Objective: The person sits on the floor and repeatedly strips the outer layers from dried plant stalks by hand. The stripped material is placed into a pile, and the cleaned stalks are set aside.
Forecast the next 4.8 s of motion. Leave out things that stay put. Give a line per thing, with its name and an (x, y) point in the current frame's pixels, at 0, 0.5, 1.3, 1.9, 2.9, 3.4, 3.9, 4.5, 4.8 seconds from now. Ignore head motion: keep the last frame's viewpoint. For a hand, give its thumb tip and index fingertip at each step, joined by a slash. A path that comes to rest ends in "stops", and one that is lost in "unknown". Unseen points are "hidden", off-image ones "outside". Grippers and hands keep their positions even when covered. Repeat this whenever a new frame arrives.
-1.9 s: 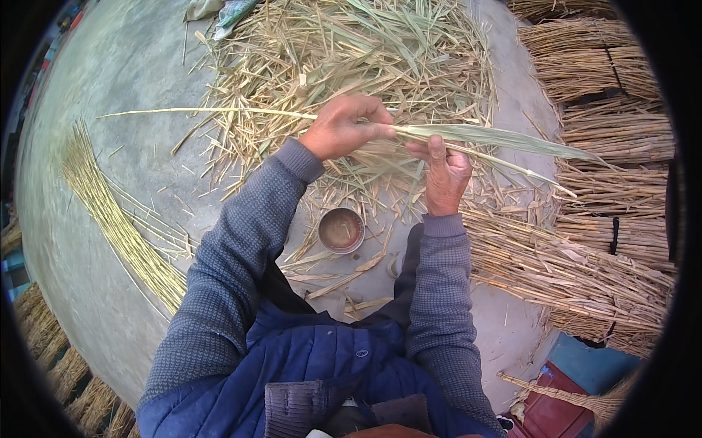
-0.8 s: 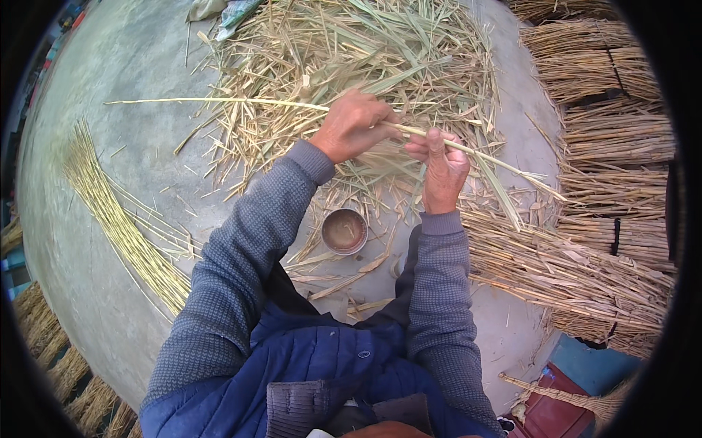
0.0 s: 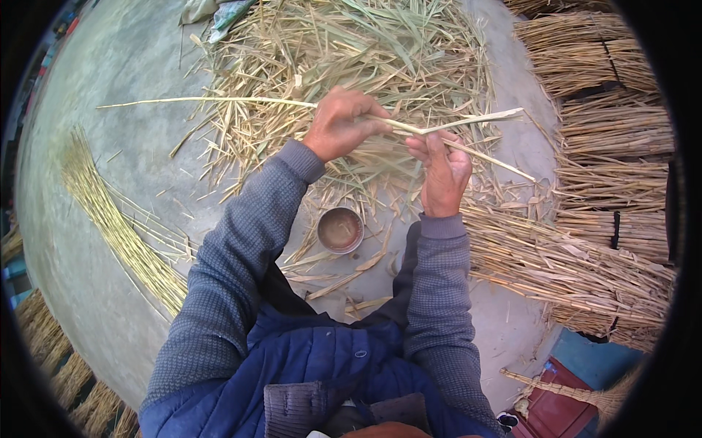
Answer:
long dried plant stalk: (318, 105) (320, 107) (301, 111) (288, 103) (260, 103) (266, 104) (266, 110) (256, 131) (249, 116)
left hand: (386, 130)/(381, 118) (308, 73)/(291, 55) (383, 128)/(376, 117) (369, 118)/(358, 112) (377, 122)/(370, 113) (376, 119)/(366, 113) (387, 134)/(381, 125) (368, 94)/(360, 91) (339, 101)/(328, 82)
right hand: (435, 134)/(430, 130) (436, 135)/(435, 130) (445, 132)/(427, 132) (441, 122)/(439, 123) (390, 155)/(395, 154) (430, 133)/(437, 127) (419, 130)/(414, 124) (398, 140)/(398, 131) (409, 134)/(410, 127)

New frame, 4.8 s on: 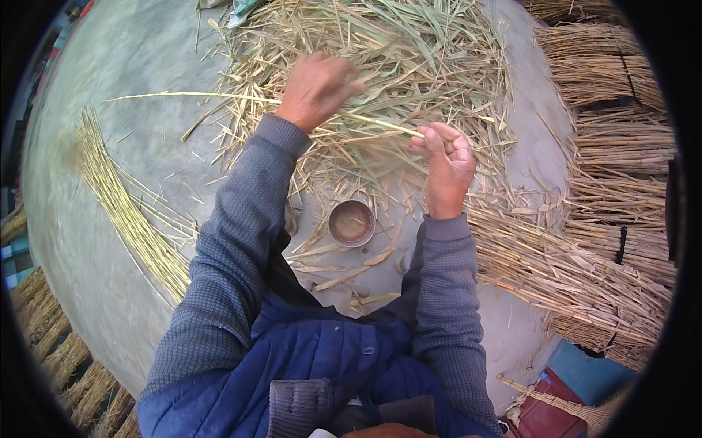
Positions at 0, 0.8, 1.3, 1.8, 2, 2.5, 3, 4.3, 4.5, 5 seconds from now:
long dried plant stalk: (270, 101) (267, 96) (158, 141) hidden hidden hidden hidden hidden hidden hidden
long dried plant stalk: hidden hidden hidden hidden hidden hidden hidden (555, 198) (539, 190) (501, 170)
left hand: (363, 92)/(353, 72) (383, 107)/(372, 90) (254, 157)/(249, 155) (161, 285)/(160, 284) (169, 253)/(168, 253) (322, 122)/(328, 98) (342, 225)/(344, 220) (391, 153)/(391, 139) (386, 150)/(386, 140) (317, 65)/(316, 61)
right hand: (432, 131)/(433, 124) (436, 137)/(437, 129) (428, 134)/(437, 120) (468, 161)/(472, 146) (522, 201)/(524, 185) (489, 260)/(490, 257) (511, 258)/(511, 258) (508, 169)/(501, 163) (480, 163)/(476, 156) (471, 158)/(469, 151)

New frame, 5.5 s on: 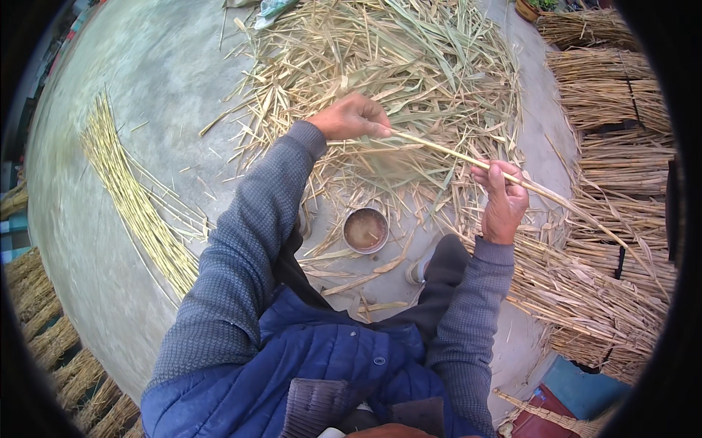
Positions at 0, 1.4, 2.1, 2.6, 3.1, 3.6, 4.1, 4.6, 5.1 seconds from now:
long dried plant stalk: (499, 173) (501, 165) (527, 173) (498, 169) (485, 164) (482, 164) (476, 161) stops
left hand: (388, 136)/(387, 128) (294, 105)/(297, 105) (364, 118)/(360, 113) (440, 147)/(440, 137) (414, 133)/(412, 118) (356, 82)/(353, 85) (410, 148)/(408, 138) (371, 133)/(368, 120) (418, 134)/(415, 133)
right hand: (495, 167)/(492, 162) (494, 152)/(488, 153) (512, 160)/(507, 156) (475, 162)/(475, 148) (475, 153)/(469, 155) (478, 155)/(472, 153) (446, 146)/(439, 145) (493, 154)/(482, 154) (480, 153)/(469, 150)

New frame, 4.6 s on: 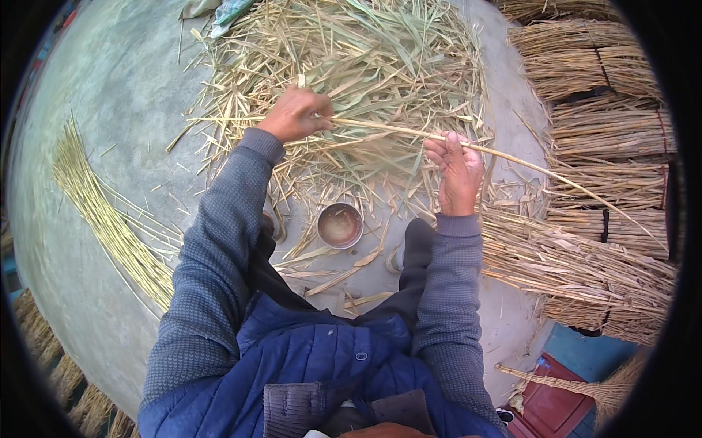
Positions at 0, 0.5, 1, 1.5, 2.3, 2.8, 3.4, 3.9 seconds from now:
long dried plant stalk: (433, 136) (438, 139) (425, 138) (433, 132) (416, 134) (408, 132) (398, 133) (403, 130)
left hand: (329, 128)/(325, 116) (376, 123)/(373, 122) (308, 76)/(302, 68) (318, 118)/(313, 113) (349, 82)/(344, 81) (371, 128)/(364, 121) (390, 134)/(386, 129) (368, 128)/(363, 128)
right hand: (455, 134)/(444, 135) (442, 134)/(431, 132) (446, 136)/(436, 137) (457, 131)/(451, 129) (440, 126)/(433, 137) (429, 124)/(420, 133) (430, 131)/(424, 129) (441, 135)/(436, 130)

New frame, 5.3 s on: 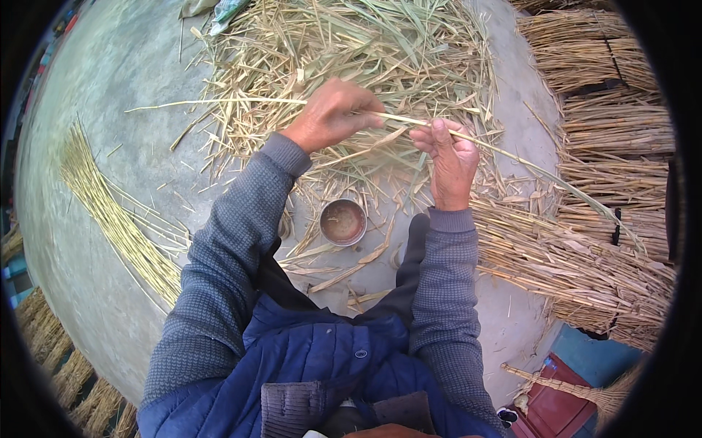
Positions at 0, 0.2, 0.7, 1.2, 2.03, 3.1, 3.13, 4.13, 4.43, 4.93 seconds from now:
long dried plant stalk: (395, 117) (387, 107) (389, 110) (384, 114) (379, 120) (371, 114) (371, 114) (361, 126) (372, 117) (370, 112)
left hand: (378, 125)/(373, 114) (339, 105)/(331, 101) (383, 116)/(375, 110) (401, 122)/(396, 113) (317, 61)/(309, 57) (377, 121)/(369, 115) (380, 122)/(372, 116) (319, 70)/(309, 62) (375, 114)/(370, 101) (335, 112)/(329, 110)
right hand: (443, 122)/(436, 123) (471, 127)/(462, 125) (445, 129)/(444, 122) (448, 134)/(438, 129) (454, 138)/(448, 132) (446, 128)/(440, 126) (445, 127)/(439, 125) (435, 136)/(425, 133) (439, 127)/(431, 126) (455, 138)/(454, 125)

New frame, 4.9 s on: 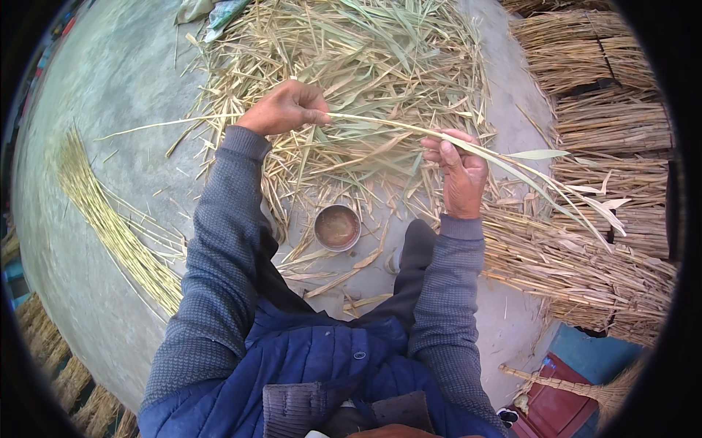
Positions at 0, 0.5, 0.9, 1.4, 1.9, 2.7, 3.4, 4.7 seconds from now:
long dried plant stalk: (362, 118) (363, 125) (355, 110) (351, 109) (346, 110) (352, 124) (351, 130) (160, 190)
left hand: (327, 119)/(321, 117) (389, 133)/(384, 124) (325, 63)/(321, 62) (355, 115)/(350, 106) (328, 114)/(319, 107) (342, 85)/(336, 85) (366, 134)/(357, 126) (205, 196)/(196, 194)
right hand: (445, 143)/(445, 130) (426, 137)/(425, 128) (438, 138)/(436, 134) (434, 134)/(432, 126) (456, 138)/(447, 134) (440, 144)/(434, 139) (433, 139)/(431, 134) (406, 143)/(410, 129)

